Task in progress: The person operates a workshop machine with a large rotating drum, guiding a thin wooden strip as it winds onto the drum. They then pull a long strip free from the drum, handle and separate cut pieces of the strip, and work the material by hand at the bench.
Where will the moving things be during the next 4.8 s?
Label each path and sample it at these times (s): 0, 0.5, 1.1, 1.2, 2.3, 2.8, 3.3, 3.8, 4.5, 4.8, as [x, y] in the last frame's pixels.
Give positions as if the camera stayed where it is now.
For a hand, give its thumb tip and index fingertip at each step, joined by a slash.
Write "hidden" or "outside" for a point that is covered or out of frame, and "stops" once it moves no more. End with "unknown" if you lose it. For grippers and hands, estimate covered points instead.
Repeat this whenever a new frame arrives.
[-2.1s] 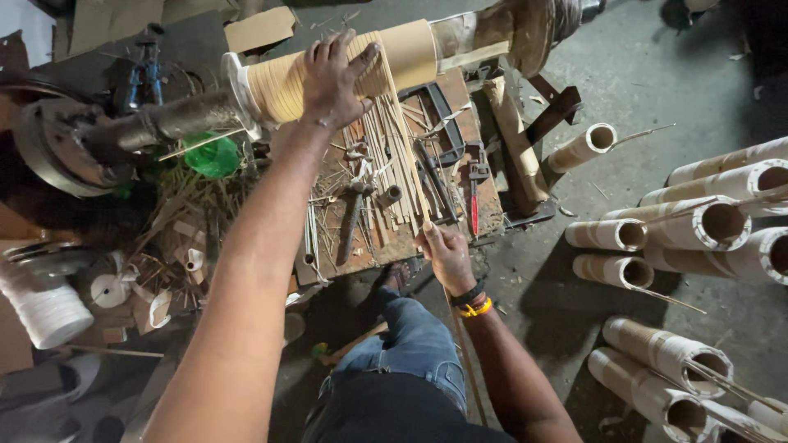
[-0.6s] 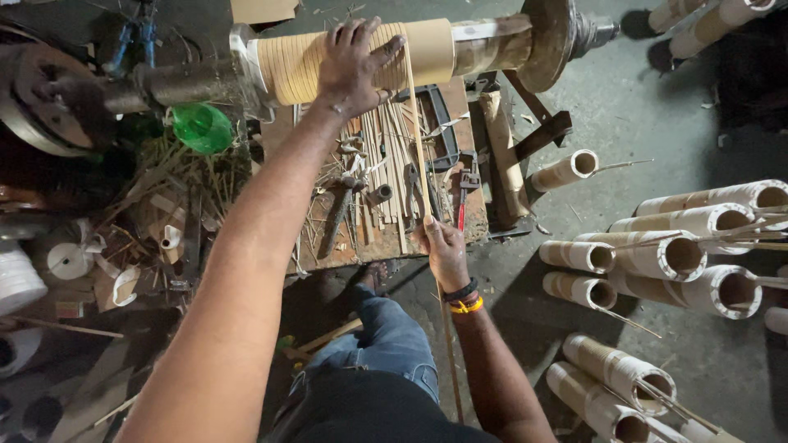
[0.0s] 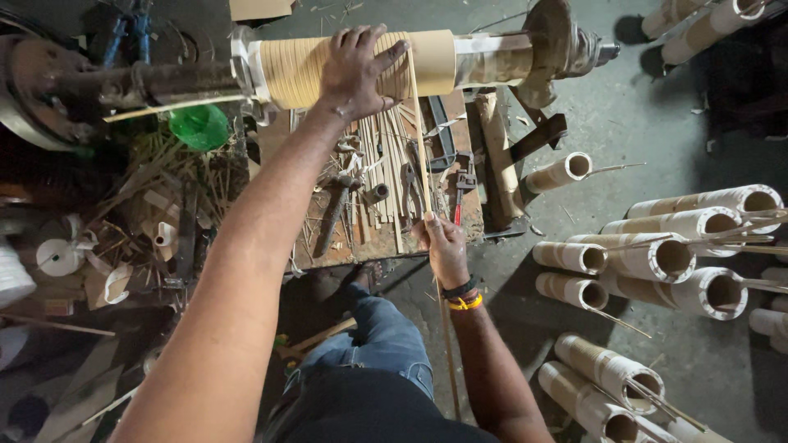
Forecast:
long thin tan strip: [428, 209] [431, 208] [436, 209] [437, 208] [440, 207] stops
left hand: [399, 110]/[411, 40] [405, 101]/[412, 33] [404, 103]/[417, 36] [407, 107]/[420, 40] [408, 107]/[423, 40] [407, 104]/[422, 43] [408, 109]/[424, 50] stops
right hand: [431, 215]/[418, 233] [434, 214]/[422, 232] [439, 214]/[425, 233] [438, 215]/[425, 234] [442, 211]/[428, 229] [441, 213]/[429, 230] [442, 215]/[429, 233] [444, 207]/[430, 226] stops

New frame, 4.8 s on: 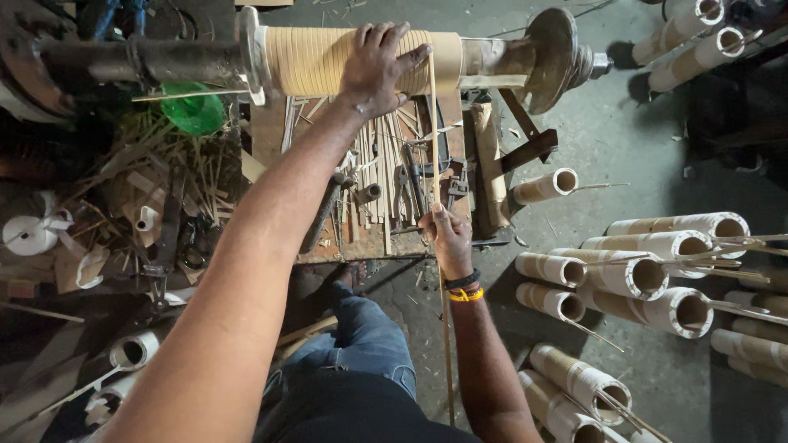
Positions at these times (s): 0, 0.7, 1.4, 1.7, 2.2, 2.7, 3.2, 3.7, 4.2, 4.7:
left hand: [412, 102]/[433, 43] [413, 106]/[435, 46] [417, 98]/[442, 40] [417, 99]/[442, 45] [417, 108]/[442, 49] [420, 99]/[444, 40] [421, 97]/[445, 42] [419, 109]/[447, 51] [426, 104]/[451, 46] [427, 97]/[450, 40]

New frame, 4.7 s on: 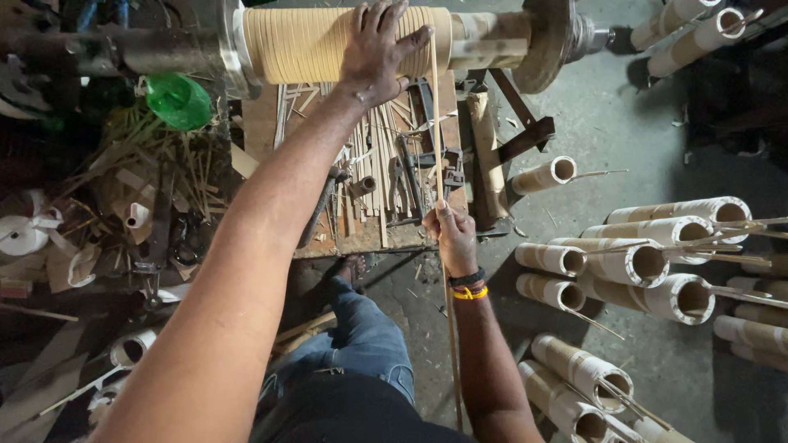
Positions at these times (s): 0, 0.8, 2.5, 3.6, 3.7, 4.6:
long thin tan strip: [441, 202] [459, 200] [474, 217] [483, 209] [483, 208] [493, 168]
strip-wound tan drum: [348, 44] [379, 59] hidden [402, 63] [401, 56] [418, 17]
left hand: [415, 85]/[437, 24] [442, 93]/[465, 36] unknown
right hand: [443, 203]/[428, 223] [462, 202]/[448, 217] [476, 219]/[464, 235] [484, 212]/[470, 226] [488, 211]/[473, 226] [509, 164]/[491, 156]

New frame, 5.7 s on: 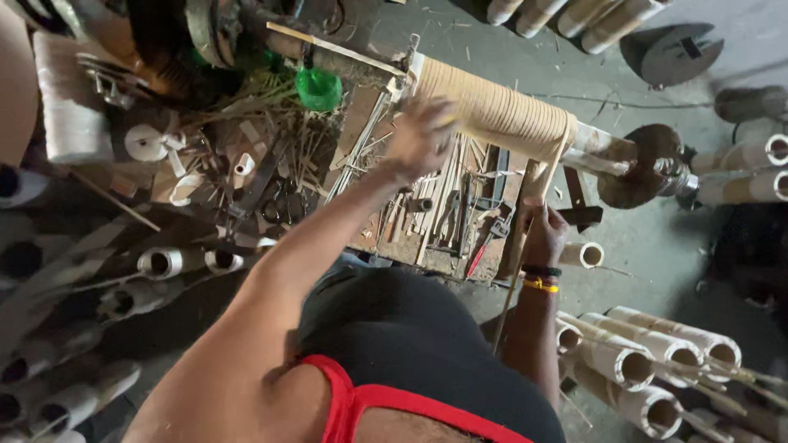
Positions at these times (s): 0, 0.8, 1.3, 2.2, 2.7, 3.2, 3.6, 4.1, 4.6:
long thin tan strip: [537, 209] [553, 205] [537, 193] hidden hidden hidden [537, 216] stops
short folded tan strip: hidden hidden hidden hidden hidden hidden hidden [448, 255] [499, 229]
left hand: [451, 138]/[460, 117] [421, 103]/[425, 74] [268, 191]/[259, 175] [255, 203]/[262, 187] [267, 266]/[273, 243] [275, 260]/[284, 234] [365, 245]/[380, 230] [430, 259]/[450, 259] [487, 237]/[508, 223]
right hand: [537, 200]/[525, 205] [554, 193]/[540, 197] [516, 197]/[516, 198] [417, 163]/[426, 162] unknown

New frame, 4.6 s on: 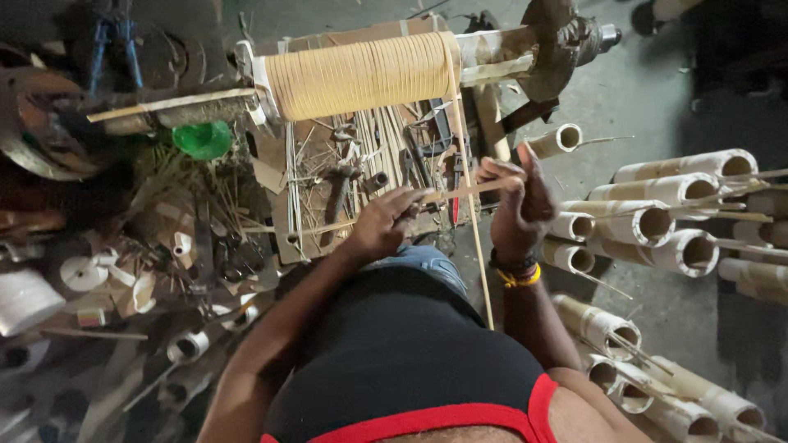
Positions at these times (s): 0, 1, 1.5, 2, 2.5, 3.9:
dark metal hammer: [335, 203] [335, 203] [333, 201] [343, 201] [506, 95] [496, 27]
short folded tan strip: [419, 201] [217, 330] [181, 389] [218, 274] [277, 212] [259, 215]
left hand: [417, 210]/[429, 187] [260, 257]/[256, 238] [208, 344]/[210, 334] [223, 282]/[227, 265] [277, 220]/[283, 207] [253, 220]/[262, 217]
right hand: [515, 181]/[521, 149] [331, 192]/[343, 177] [316, 190]/[333, 190] [328, 195]/[329, 198] [489, 110]/[495, 94] [482, 15]/[485, 16]

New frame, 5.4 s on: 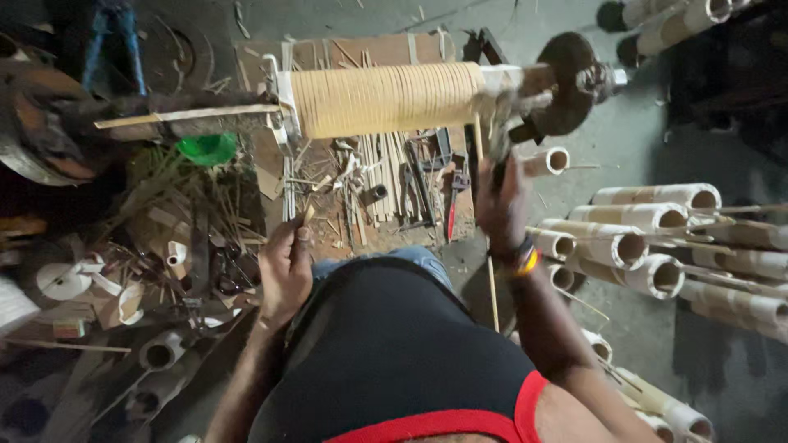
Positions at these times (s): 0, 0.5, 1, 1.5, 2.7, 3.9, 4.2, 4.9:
dark metal hammer: [499, 148] [370, 214] [350, 201] [350, 201] [350, 201] [350, 201] hidden hidden
short folded tan strip: [304, 221] [295, 240] [289, 269] [391, 206] [466, 142] hidden hidden [510, 118]
left hand: [303, 232]/[308, 219] [304, 236]/[305, 231] [340, 219]/[336, 216] [398, 211]/[404, 200] [458, 158]/[471, 154] [463, 122]/[469, 125] [449, 112]/[454, 114] [486, 78]/[492, 75]
right hand: [487, 164]/[494, 153] [373, 226]/[374, 223] [366, 189]/[360, 173] [427, 196]/[428, 187] [477, 113]/[483, 106] [505, 117]/[509, 116] [493, 131]/[496, 127] [497, 133]/[503, 132]

